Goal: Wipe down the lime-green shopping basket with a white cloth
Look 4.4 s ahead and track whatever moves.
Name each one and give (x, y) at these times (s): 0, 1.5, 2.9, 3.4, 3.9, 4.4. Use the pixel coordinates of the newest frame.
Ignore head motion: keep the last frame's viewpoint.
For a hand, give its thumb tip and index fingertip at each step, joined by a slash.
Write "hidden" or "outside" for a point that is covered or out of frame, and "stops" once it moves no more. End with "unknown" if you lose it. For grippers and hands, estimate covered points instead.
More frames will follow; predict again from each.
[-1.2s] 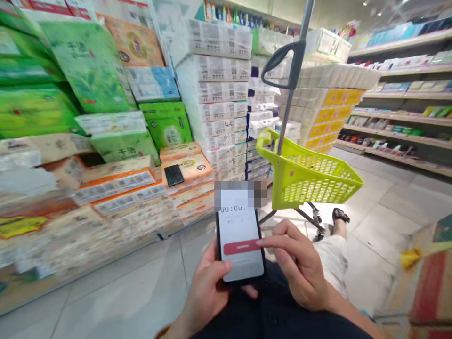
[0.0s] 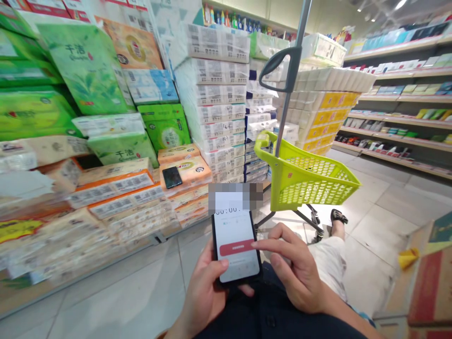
smartphone with timer screen: (235, 239) (224, 194) (202, 153) (200, 151) (201, 151) (205, 149)
left hand: (234, 259)/(233, 234) (215, 200)/(229, 195) (211, 166)/(196, 157) (207, 164)/(195, 155) (206, 164)/(192, 153) (260, 189)/(255, 183)
right hand: (272, 256)/(252, 246) (239, 186)/(240, 202) (262, 201)/(259, 205) unknown

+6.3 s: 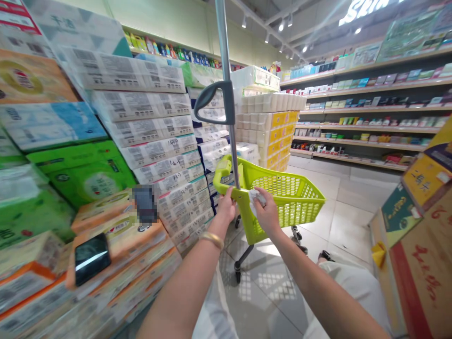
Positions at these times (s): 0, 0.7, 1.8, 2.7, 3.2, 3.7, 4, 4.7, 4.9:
lime-green wheeled shopping basket: (272, 196) (263, 214) (263, 222) (261, 222) (259, 221) (258, 220) (260, 219) (263, 217) (263, 215)
white cloth: (256, 199) (244, 221) (255, 236) (256, 231) (256, 235) (259, 235) (250, 237) (270, 227) (256, 228)
right hand: (255, 197)/(254, 190) (254, 223)/(242, 218) (253, 238)/(247, 231) (254, 229)/(248, 231) (255, 235)/(248, 231) (259, 236)/(254, 227) (251, 242)/(246, 228) (267, 227)/(263, 222) (256, 229)/(252, 222)

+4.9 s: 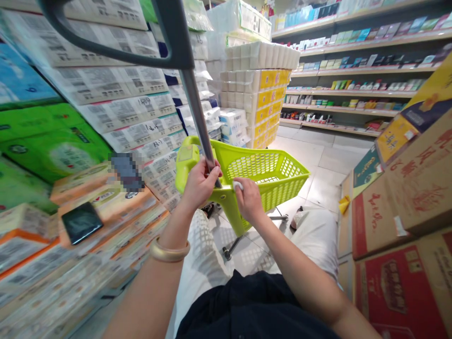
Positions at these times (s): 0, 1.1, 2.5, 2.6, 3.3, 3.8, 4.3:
white cloth: (237, 186) (231, 182) (248, 186) (250, 186) (248, 187) (246, 187) (242, 188)
left hand: (222, 168)/(218, 168) (216, 170)/(214, 167) (210, 174)/(207, 168) (210, 174)/(207, 168) (236, 199)/(248, 181) (235, 197)/(238, 178) (234, 199)/(237, 178)
right hand: (237, 186)/(233, 181) (230, 181)/(227, 182) (246, 187)/(244, 182) (248, 186)/(245, 181) (238, 195)/(237, 184) (239, 200)/(237, 193) (233, 204)/(230, 197)

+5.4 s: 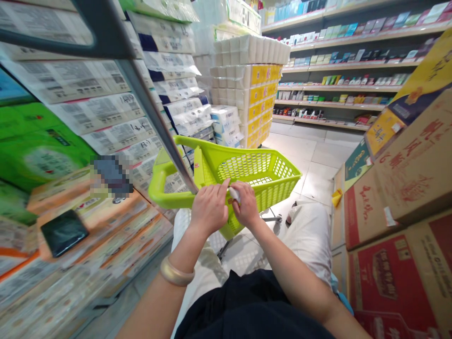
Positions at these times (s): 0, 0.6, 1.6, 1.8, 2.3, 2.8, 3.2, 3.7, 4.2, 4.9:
white cloth: (234, 193) (241, 189) (241, 186) (244, 185) (240, 184) (248, 187) (237, 188) (236, 186) (233, 185) (243, 189)
left hand: (222, 203)/(229, 180) (220, 202)/(226, 183) (215, 202)/(221, 184) (214, 201)/(220, 185) (213, 201)/(220, 190) (213, 201)/(220, 190) (212, 199)/(218, 189) (208, 190)/(214, 184) (218, 188)/(221, 176) (218, 194)/(222, 185)
right hand: (237, 199)/(232, 187) (241, 192)/(236, 186) (243, 185)/(241, 180) (242, 184)/(242, 165) (240, 185)/(237, 186) (244, 186)/(244, 187) (237, 191)/(234, 186) (237, 190)/(233, 182) (235, 190)/(230, 181) (243, 193)/(239, 185)

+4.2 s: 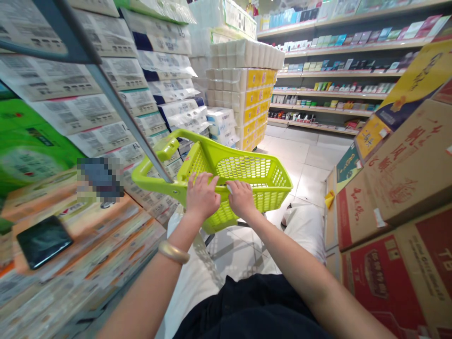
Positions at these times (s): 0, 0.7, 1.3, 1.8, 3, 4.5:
white cloth: (230, 188) (239, 193) (253, 199) (243, 201) (247, 203) (235, 200)
left hand: (214, 192)/(217, 179) (214, 198)/(218, 188) (223, 208)/(230, 189) (219, 206)/(226, 190) stops
right hand: (232, 193)/(226, 184) (240, 197)/(236, 188) (253, 204)/(249, 193) (246, 205)/(241, 193) (250, 207)/(244, 196) (239, 207)/(234, 195)

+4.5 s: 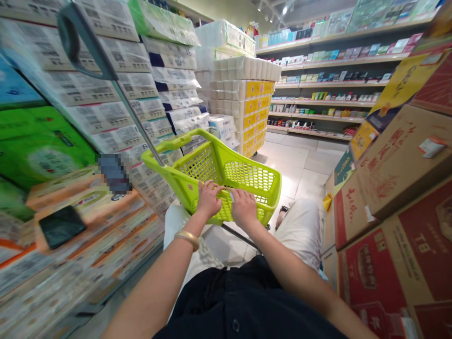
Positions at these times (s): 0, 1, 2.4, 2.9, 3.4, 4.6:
lime-green wheeled shopping basket: (219, 179) (220, 179) (230, 179) (234, 180) (235, 178) (242, 177)
white cloth: (232, 195) (242, 201) (249, 209) (246, 210) (257, 214) (264, 206)
left hand: (217, 199)/(224, 189) (217, 201)/(225, 190) (213, 197)/(220, 181) (233, 222)/(239, 200) (243, 227)/(250, 206) (241, 215)/(239, 200)
right hand: (235, 201)/(231, 190) (242, 204)/(238, 194) (252, 218)/(246, 202) (250, 217)/(240, 203) (260, 220)/(251, 212) (264, 211)/(257, 202)

